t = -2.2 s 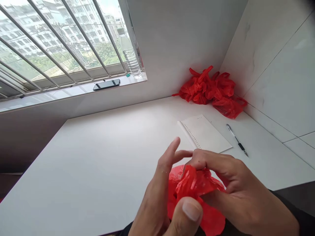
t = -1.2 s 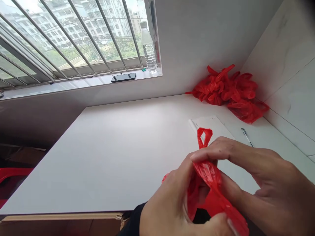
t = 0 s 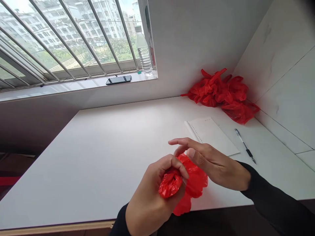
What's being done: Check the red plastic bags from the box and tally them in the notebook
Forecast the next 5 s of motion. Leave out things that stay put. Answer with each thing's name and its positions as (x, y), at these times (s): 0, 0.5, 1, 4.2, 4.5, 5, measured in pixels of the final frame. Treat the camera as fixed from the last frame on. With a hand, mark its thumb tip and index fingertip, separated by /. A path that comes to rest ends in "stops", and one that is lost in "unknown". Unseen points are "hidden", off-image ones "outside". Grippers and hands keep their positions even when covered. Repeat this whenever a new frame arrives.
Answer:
red plastic bag: (186, 182) (186, 185) (174, 176) hidden hidden hidden
red plastic bag: (241, 111) (241, 111) (241, 111) (241, 111) (241, 111) (231, 109)
left hand: (187, 184)/(187, 182) (171, 171)/(182, 152) (144, 169)/(146, 156) unknown
right hand: (187, 150)/(171, 147) (180, 158)/(179, 160) (197, 156)/(190, 157) (161, 191)/(154, 191) (204, 123)/(202, 121) (238, 101)/(241, 100)

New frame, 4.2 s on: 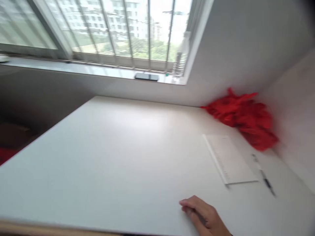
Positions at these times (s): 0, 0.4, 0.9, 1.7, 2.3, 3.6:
red plastic bag: (260, 136) (260, 136) (259, 129) (215, 180) (213, 185) (217, 186)
right hand: (197, 201)/(185, 199) (241, 138)/(237, 134) (273, 124)/(275, 123) (247, 189)/(243, 180) (250, 195)/(249, 187) (254, 189)/(252, 187)

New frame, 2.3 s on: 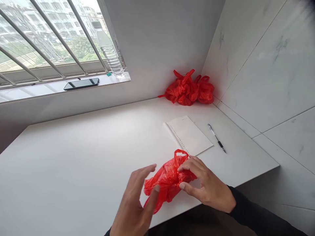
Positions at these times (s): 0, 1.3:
left hand: (154, 185)/(154, 171) (154, 182)/(158, 176)
right hand: (183, 182)/(181, 176) (184, 176)/(183, 174)

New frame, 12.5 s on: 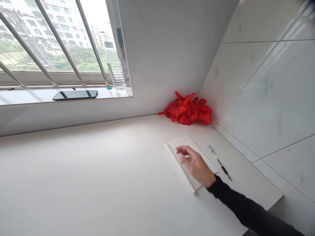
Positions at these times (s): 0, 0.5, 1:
red plastic bag: (184, 110) (179, 128) (163, 188)

